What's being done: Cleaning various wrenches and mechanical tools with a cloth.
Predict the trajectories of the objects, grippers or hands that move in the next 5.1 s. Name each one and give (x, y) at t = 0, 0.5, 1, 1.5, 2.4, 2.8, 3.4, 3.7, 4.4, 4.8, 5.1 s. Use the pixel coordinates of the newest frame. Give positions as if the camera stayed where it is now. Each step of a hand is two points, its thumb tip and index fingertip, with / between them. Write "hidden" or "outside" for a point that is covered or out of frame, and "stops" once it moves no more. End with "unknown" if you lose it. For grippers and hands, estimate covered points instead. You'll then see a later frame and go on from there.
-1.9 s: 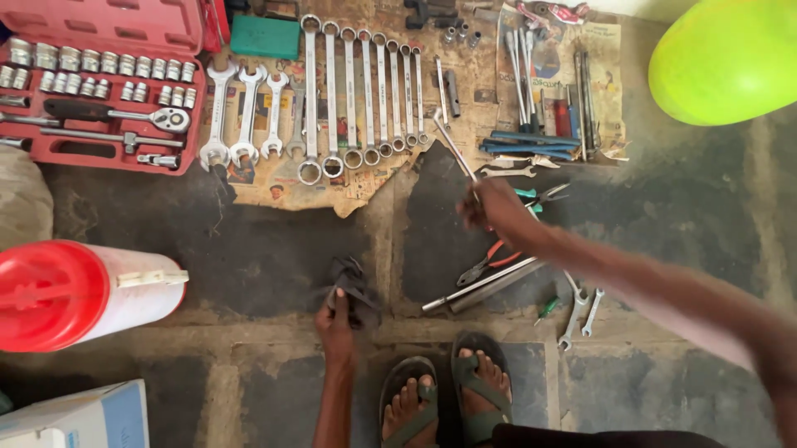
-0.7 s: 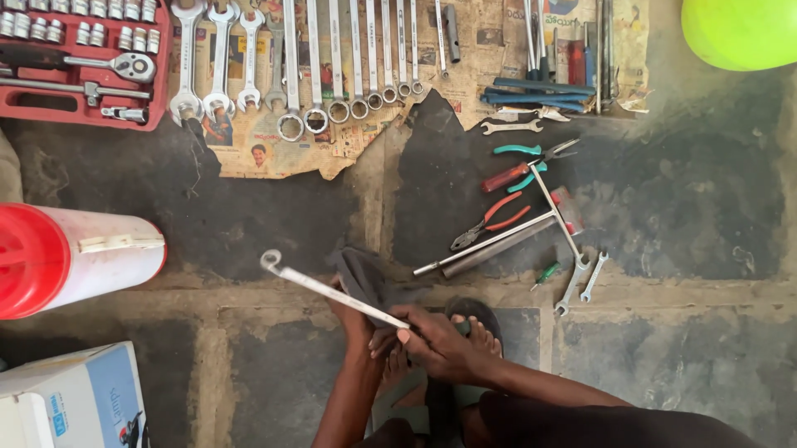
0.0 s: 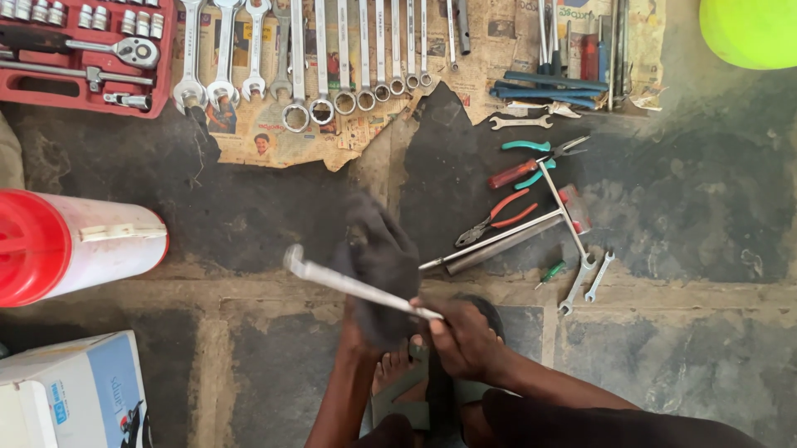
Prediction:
silver offset ring wrench: (367, 292) (384, 253) (386, 284) (394, 247) (366, 280) (380, 266) (360, 299) (374, 317) (358, 303) (357, 295) (356, 291)
dark grey cloth: (380, 268) (409, 267) (343, 245) (422, 266) (374, 263) (409, 266) (347, 270) (409, 279) (392, 290) (392, 287) (392, 283)
left hand: (374, 280)/(386, 265) (408, 281)/(418, 285) (337, 245)/(337, 250) (432, 287)/(434, 287) (361, 256)/(374, 264) (414, 280)/(413, 281) (356, 279)/(362, 284) (420, 320)/(418, 315) (408, 304)/(404, 307) (415, 296)/(407, 286) (413, 285)/(410, 282)
right hand: (430, 325)/(416, 303) (420, 310)/(423, 278) (441, 330)/(446, 310) (438, 301)/(449, 278) (413, 332)/(402, 282) (415, 335)/(404, 294) (417, 332)/(409, 285) (421, 333)/(412, 316) (425, 330)/(434, 320) (419, 323)/(423, 310) (411, 313)/(405, 286)

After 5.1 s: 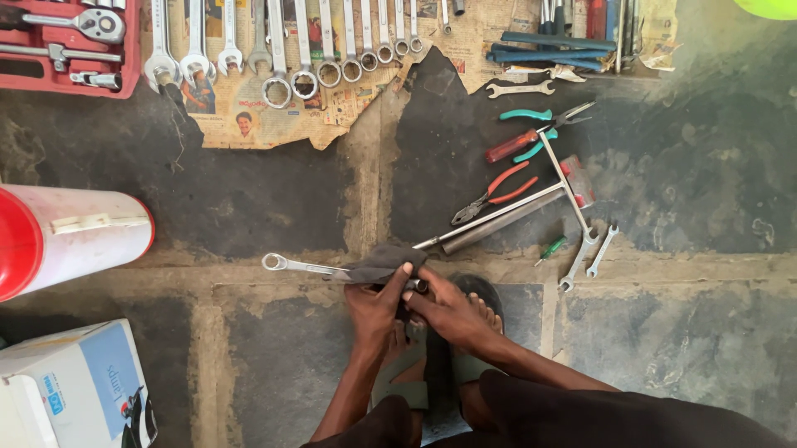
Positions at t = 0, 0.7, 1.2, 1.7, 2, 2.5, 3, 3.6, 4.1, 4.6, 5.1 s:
silver offset ring wrench: (347, 274) (363, 260) (336, 248) (370, 258) (369, 261) (340, 275) (391, 263) (340, 256) (424, 301) (371, 264) (350, 255)
dark grey cloth: (385, 265) (381, 260) (363, 262) (374, 275) (374, 279) (374, 307) (381, 281) (344, 274) (413, 303) (390, 308) (367, 263)
left hand: (407, 268)/(404, 264) (406, 273)/(402, 267) (362, 254)/(365, 267) (401, 288)/(401, 295) (398, 292)/(398, 297) (364, 291)/(370, 283) (405, 289)/(405, 298) (361, 272)/(363, 294) (427, 321)/(429, 317) (382, 307)/(385, 307) (376, 268)/(386, 278)
right hand: (405, 296)/(399, 267) (417, 295)/(398, 246) (415, 310)/(388, 286) (414, 313)/(396, 291) (424, 314)/(401, 303) (423, 319)/(406, 309) (418, 301)/(402, 291) (416, 311)/(393, 303) (433, 334)/(425, 321) (428, 307)/(419, 286) (404, 331)/(406, 294)

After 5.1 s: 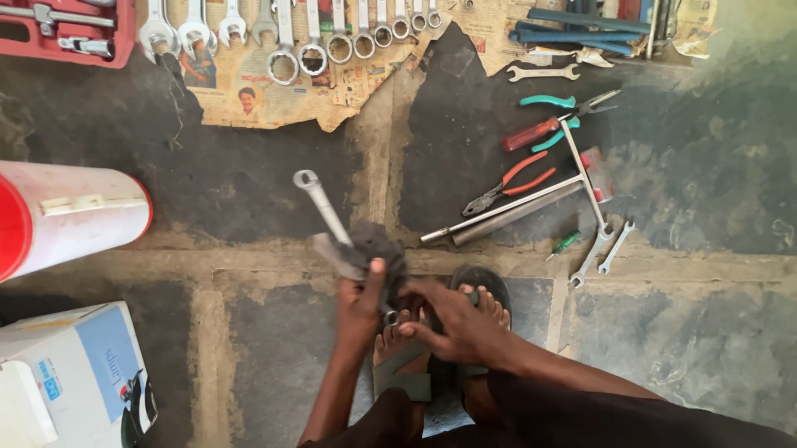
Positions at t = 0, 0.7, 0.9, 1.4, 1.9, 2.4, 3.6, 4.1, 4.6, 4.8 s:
silver offset ring wrench: (349, 248) (364, 227) (360, 236) (355, 267) (374, 237) (371, 262) (396, 279) (401, 257) (411, 265) (433, 263)
dark grey cloth: (366, 256) (391, 265) (398, 238) (290, 221) (423, 257) (298, 225) (390, 248) (328, 220) (351, 224) (359, 222)
left hand: (376, 262)/(386, 271) (396, 294)/(406, 278) (407, 274)/(410, 276) (307, 231)/(301, 230) (439, 284)/(441, 285) (319, 232)/(312, 230) (357, 255)/(362, 241) (370, 248)/(370, 251) (366, 249)/(365, 243) (375, 261)/(380, 249)
right hand: (405, 328)/(407, 289) (432, 265)/(418, 264) (427, 273)/(419, 277) (428, 299)/(417, 298) (446, 276)/(439, 280) (450, 294)/(438, 298) (411, 298)/(416, 272) (422, 289)/(411, 267) (434, 288)/(422, 280) (467, 284)/(451, 284)

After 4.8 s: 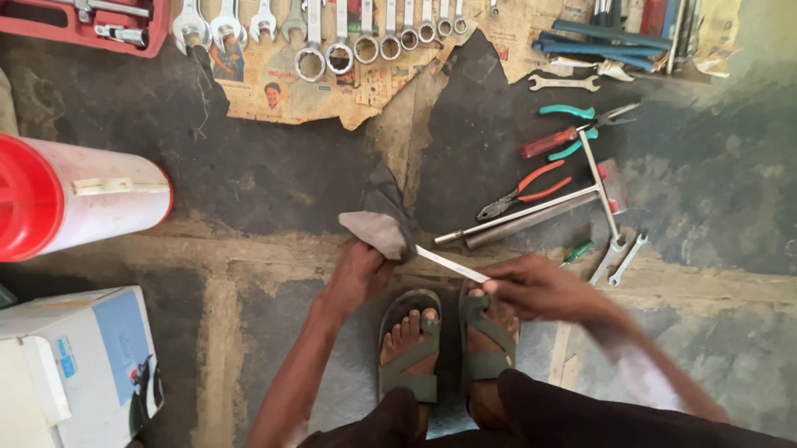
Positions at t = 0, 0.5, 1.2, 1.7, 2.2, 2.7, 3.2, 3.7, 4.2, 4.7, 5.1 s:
silver offset ring wrench: (452, 265) (429, 301) (451, 309) (448, 307) (471, 306) (452, 311) (450, 312) (441, 314) (442, 310) (446, 295) (456, 281)
dark grey cloth: (381, 220) (398, 265) (323, 248) (376, 249) (379, 266) (375, 257) (403, 261) (368, 235) (360, 241) (361, 248) (345, 230)
left hand: (394, 260)/(400, 248) (383, 267)/(386, 234) (344, 276)/(346, 278) (351, 316)/(366, 254) (301, 302)/(341, 251) (354, 256)/(362, 236) (389, 264)/(398, 267) (374, 271)/(377, 277) (352, 287)/(368, 257) (402, 279)/(399, 272) (368, 272)/(358, 250)
right hand: (485, 288)/(469, 288) (451, 313)/(449, 323) (468, 323)/(463, 344) (466, 323)/(460, 348) (483, 323)/(474, 345) (470, 324)/(466, 345) (465, 321)/(463, 343) (457, 322)/(457, 342) (457, 316)/(462, 339) (462, 300)/(466, 330) (471, 297)/(473, 324)

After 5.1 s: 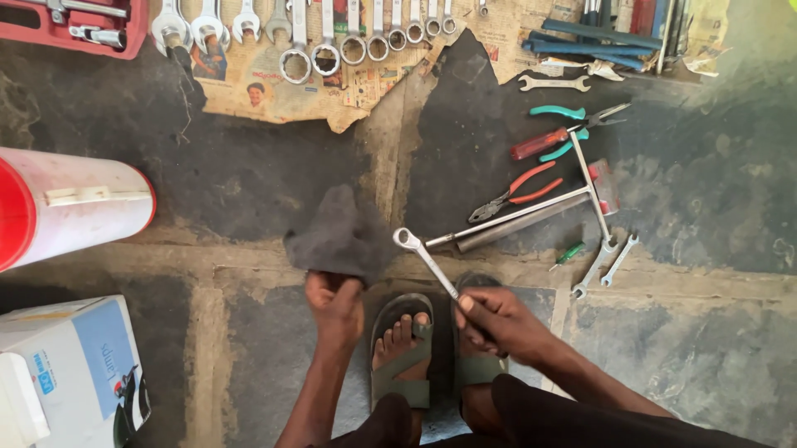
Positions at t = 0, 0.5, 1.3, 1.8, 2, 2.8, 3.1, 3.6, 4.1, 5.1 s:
silver offset ring wrench: (448, 287) (447, 293) (451, 294) (441, 290) (444, 282) (475, 283) (474, 264) (430, 309) (457, 273) (445, 288)
dark grey cloth: (336, 236) (383, 256) (311, 268) (339, 248) (345, 243) (404, 235) (399, 242) (381, 243) (393, 242) (393, 214)
left hand: (360, 278)/(349, 256) (369, 278)/(385, 289) (343, 316)/(350, 301) (366, 306)/(342, 269) (390, 302)/(348, 249) (448, 306)/(458, 259) (422, 310)/(443, 266) (385, 274)/(368, 252) (381, 279)/(359, 251) (452, 305)/(406, 225)
right hand: (463, 304)/(465, 330) (465, 306)/(466, 337) (468, 304)/(469, 298) (463, 301)/(471, 298) (465, 296)/(472, 293) (488, 288)/(501, 289) (489, 268)/(496, 259) (444, 314)/(451, 345) (467, 293)/(467, 323) (462, 299)/(463, 331)

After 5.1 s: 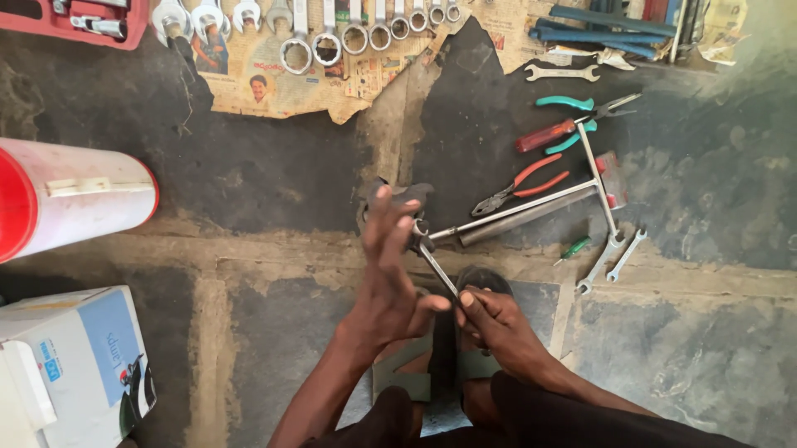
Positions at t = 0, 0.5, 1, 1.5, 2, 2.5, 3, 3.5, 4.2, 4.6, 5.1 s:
silver offset ring wrench: (448, 284) (460, 282) (466, 277) (462, 292) (493, 262) (477, 255) (479, 271) (425, 301) (422, 302) (440, 281) (431, 279)
dark grey cloth: (396, 209) (389, 212) (403, 233) (404, 251) (347, 225) (371, 230) (389, 250) (389, 207) (386, 223) (375, 239) (404, 253)
left hand: (455, 304)/(409, 221) (349, 228)/(343, 210) (361, 248)/(388, 200) (401, 277)/(416, 265) (297, 242)/(309, 236) (448, 281)/(414, 225) (471, 307)/(447, 243) (411, 325)/(380, 247) (350, 217)/(355, 203) (331, 242)/(334, 222) (395, 266)/(407, 256)
right hand: (466, 296)/(466, 328) (472, 291)/(469, 318) (479, 280)/(485, 286) (486, 290)/(491, 284) (515, 270)/(528, 270) (494, 270)/(508, 272) (498, 264)/(497, 253) (438, 310)/(439, 344) (437, 318)/(440, 340) (447, 299)/(455, 308) (445, 295)/(450, 310)

